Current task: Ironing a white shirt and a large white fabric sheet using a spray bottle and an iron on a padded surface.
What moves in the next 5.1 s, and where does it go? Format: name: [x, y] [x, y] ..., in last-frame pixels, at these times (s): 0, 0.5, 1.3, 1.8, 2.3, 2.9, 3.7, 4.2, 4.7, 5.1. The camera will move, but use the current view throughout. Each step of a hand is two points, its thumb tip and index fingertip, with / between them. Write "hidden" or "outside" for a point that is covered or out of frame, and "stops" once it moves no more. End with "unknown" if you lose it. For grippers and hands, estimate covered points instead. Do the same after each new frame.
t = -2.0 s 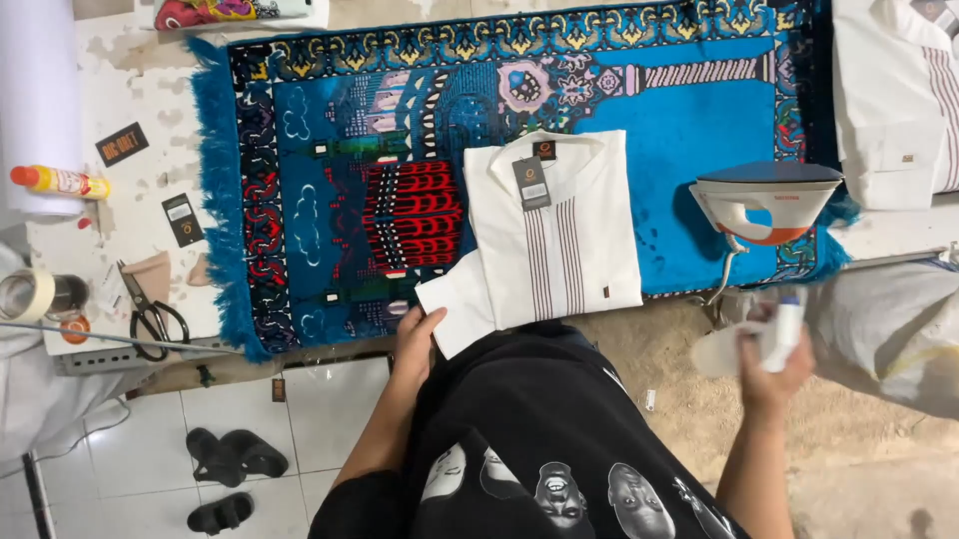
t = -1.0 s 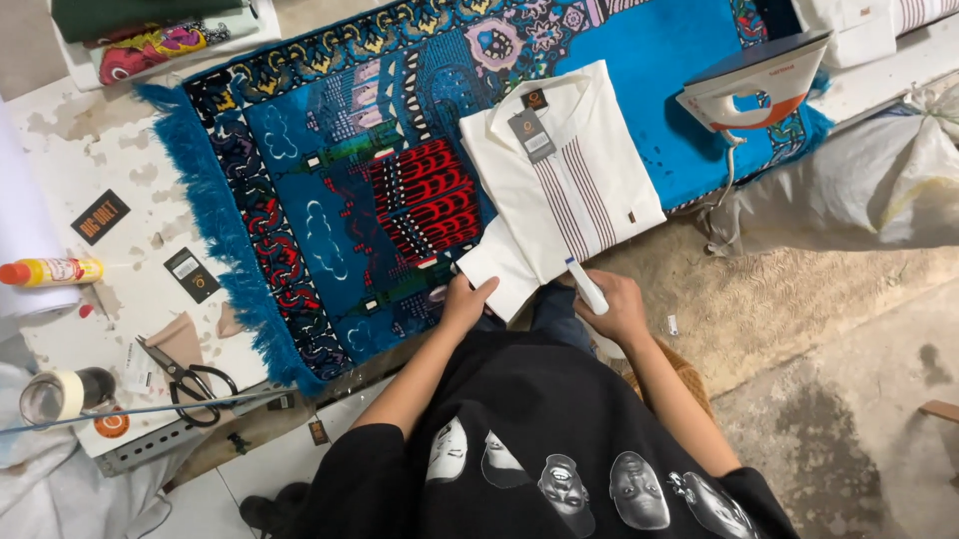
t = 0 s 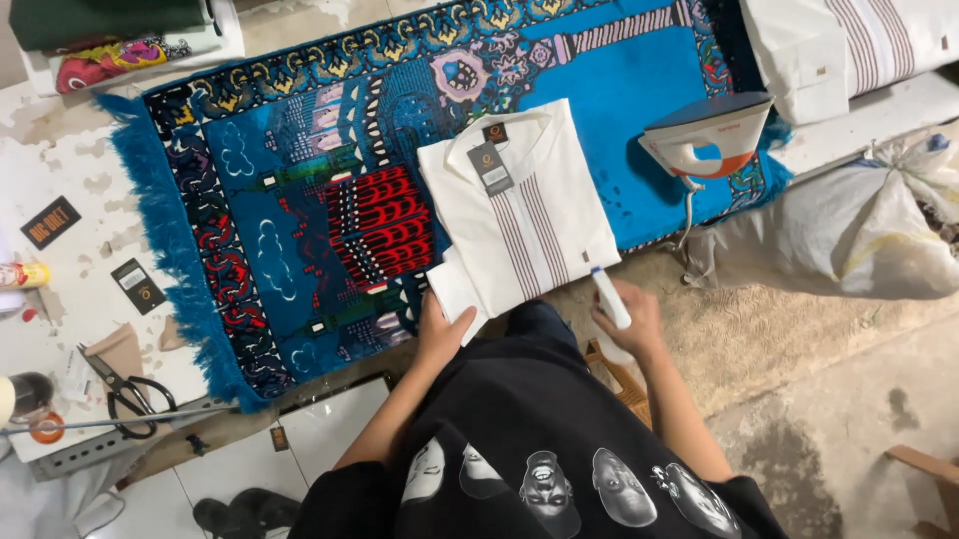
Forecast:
white spray bottle with blue nozzle: [611, 311] [795, 205] [771, 138] stops
white and orange iron: [707, 139] [707, 139] [707, 139] [686, 149] [517, 268] [478, 229] [489, 203] [477, 208] [501, 225] [486, 229]
folded white shirt with stripes and tag: [517, 208] [531, 205] [525, 209] [520, 210] [510, 202] [520, 197] [515, 184] [507, 182] [521, 185] [520, 186]
left hand: [475, 307]/[448, 283] [480, 290]/[459, 277] [480, 291]/[459, 289] [449, 311]/[437, 307] [445, 195]/[456, 184] [468, 152]/[462, 146] [445, 134]/[441, 132] [435, 133]/[436, 129] [480, 180]/[482, 162] [477, 157]/[473, 145]
right hand: [587, 311]/[599, 297] [822, 186]/[840, 176] [776, 188]/[803, 192] [690, 148]/[702, 166] [516, 277]/[523, 264] [470, 237]/[489, 238] [486, 206]/[497, 223] [471, 210]/[488, 229] [499, 226]/[513, 246] [479, 237]/[500, 251]

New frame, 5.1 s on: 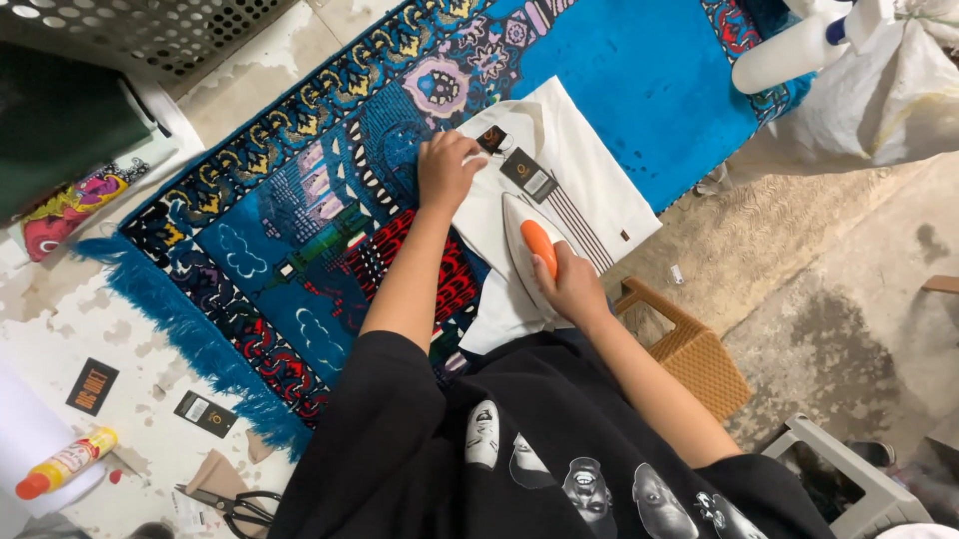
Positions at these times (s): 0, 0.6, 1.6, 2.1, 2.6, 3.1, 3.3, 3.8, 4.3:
white and orange iron: [535, 252] [536, 268] [539, 257] [539, 272] [664, 315] [592, 194] [587, 137] [617, 77] [651, 213]
folded white shirt with stripes and tag: [554, 195] [543, 199] [543, 198] [544, 195] [544, 206] [544, 206] [544, 206] [544, 206] [536, 203]
left hand: [490, 169]/[482, 158] [437, 194]/[428, 191] [429, 194]/[423, 187] [429, 193]/[417, 188] [429, 183]/[408, 176] [564, 259]/[545, 224] [566, 255]/[544, 221] [537, 307]/[507, 285] [492, 323]/[465, 338]
right hand: [531, 263]/[553, 267] [533, 285]/[559, 283] [534, 263]/[556, 265] [535, 284]/[561, 283] [676, 320]/[688, 332] [589, 197]/[612, 201] [589, 126]/[609, 131] [607, 43]/[633, 53] [658, 210]/[676, 210]

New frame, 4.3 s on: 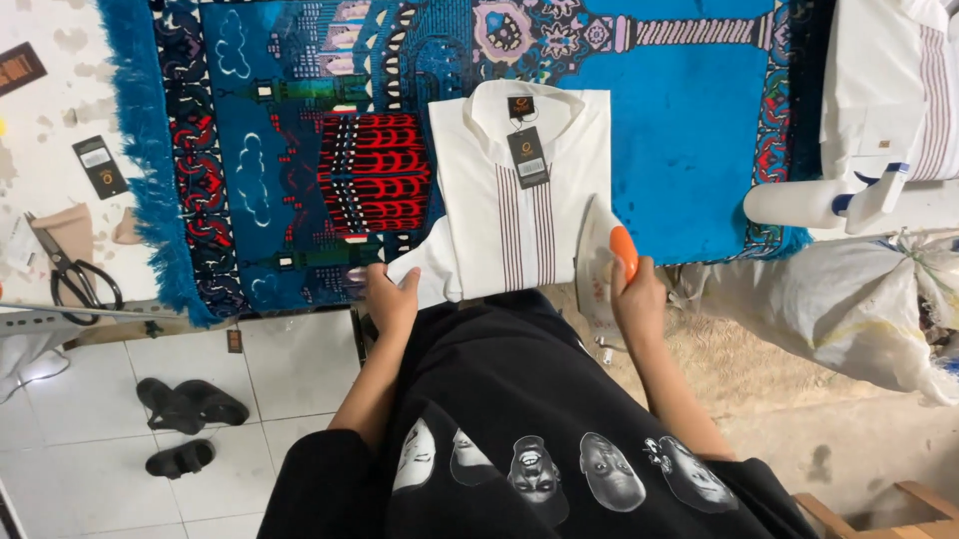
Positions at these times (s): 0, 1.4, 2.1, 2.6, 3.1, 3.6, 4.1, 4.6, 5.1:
white and orange iron: [607, 262] [628, 247] [527, 262] [683, 220] [731, 187] stops
folded white shirt with stripes and tag: [521, 193] [526, 194] [525, 195] [521, 192] [526, 197] [532, 198] [547, 207] [556, 257] [747, 70]
left hand: [417, 269]/[386, 267] [482, 265]/[460, 223] [457, 240]/[453, 231] [480, 246]/[447, 233] [483, 239]/[463, 222] [502, 232]/[501, 229] [511, 239]/[520, 228] [520, 178]/[565, 186] [728, 55]/[739, 83]
right hand: [614, 262]/[628, 274] [645, 231]/[650, 248] [524, 274]/[544, 276] [672, 233]/[696, 232] [698, 200]/[720, 191] [626, 278]/[623, 305] [550, 270]/[557, 262] [567, 332]/[585, 312] [858, 318]/[894, 261]

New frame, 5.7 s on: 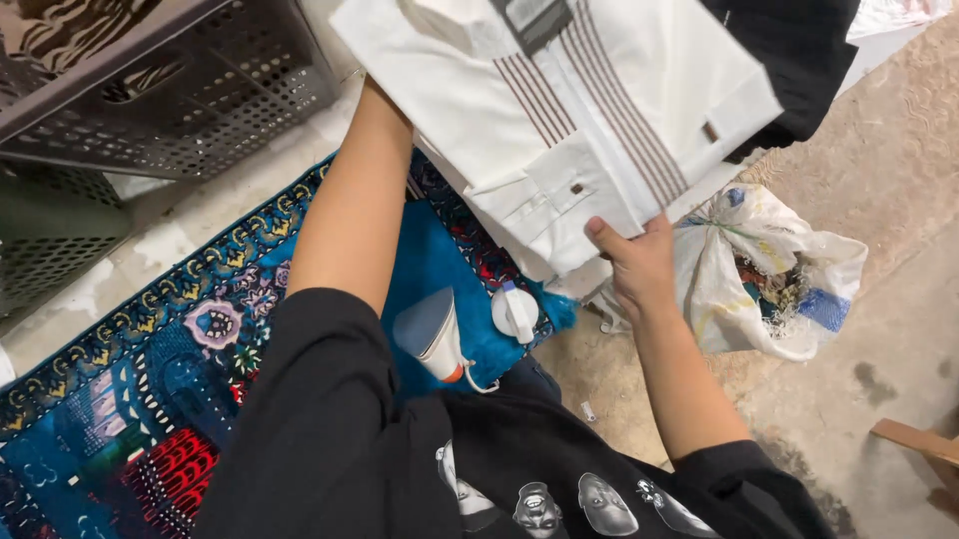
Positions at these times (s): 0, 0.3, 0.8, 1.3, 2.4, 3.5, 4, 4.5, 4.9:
folded white shirt with stripes and tag: [577, 120] [544, 152] [541, 160] [532, 156] [535, 146] [539, 148] [550, 141] stops
left hand: [406, 18]/[447, 31] [461, 107]/[444, 108] [447, 129]/[413, 97] [577, 243]/[570, 214] [574, 222]/[548, 209] unknown
right hand: [580, 211]/[614, 181] [550, 229]/[571, 222] [570, 268]/[594, 263] [560, 270]/[560, 263] [601, 261]/[617, 256] [564, 109]/[586, 77] [584, 28]/[574, 33] [521, 183]/[524, 135] [556, 230]/[556, 191]

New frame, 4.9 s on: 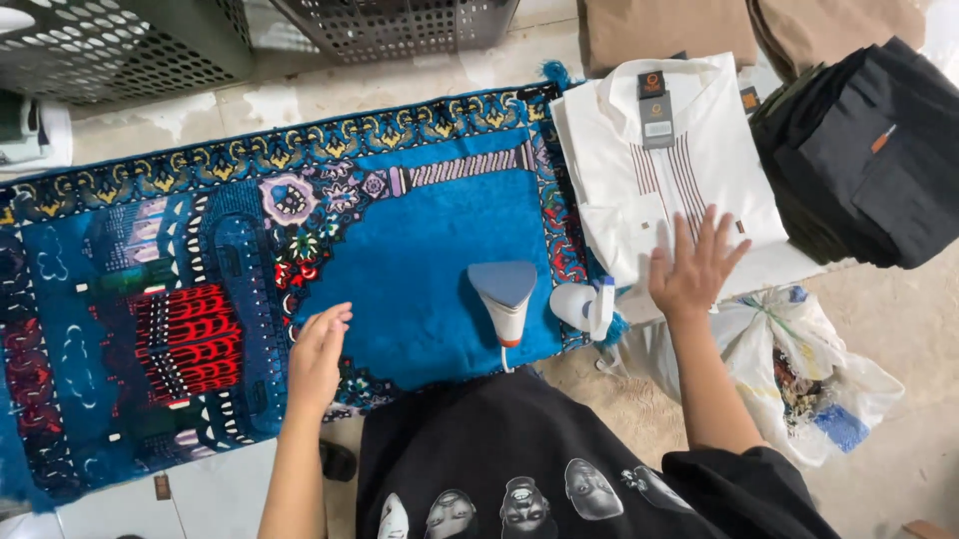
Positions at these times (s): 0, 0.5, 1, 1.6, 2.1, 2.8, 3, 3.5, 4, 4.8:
white and orange iron: [503, 299] [503, 299] [503, 299] [490, 312] [539, 314] [532, 317] stops
left hand: [333, 323]/[342, 305] [265, 395]/[212, 379] [233, 412]/[199, 386] [233, 411]/[194, 386] [235, 403]/[194, 385] [203, 393]/[201, 394] [179, 361]/[198, 381] [238, 320]/[275, 360] [235, 316]/[260, 332] [30, 298]/[66, 270]
right hand: [658, 247]/[677, 211] [559, 443]/[571, 445] [475, 417]/[478, 420] [481, 336]/[510, 339] [541, 337]/[553, 338] [516, 358]/[517, 367] [455, 321]/[452, 320] outside outside outside

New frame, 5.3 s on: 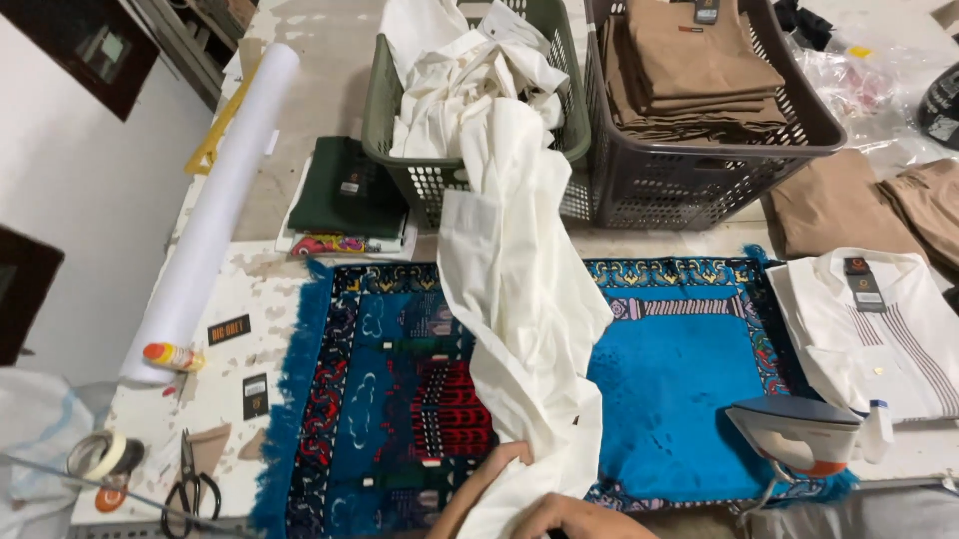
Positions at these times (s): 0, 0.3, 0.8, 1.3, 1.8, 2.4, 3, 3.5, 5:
large loose white garment: [524, 307] [556, 412] [557, 463] [458, 438] [421, 408] [441, 448] [442, 443] [450, 438] [528, 353]
left hand: [552, 442]/[545, 439] [734, 415]/[725, 418] [459, 502]/[459, 506] [240, 367]/[260, 390] [403, 448]/[393, 408] outside outside outside [405, 426]/[397, 401]

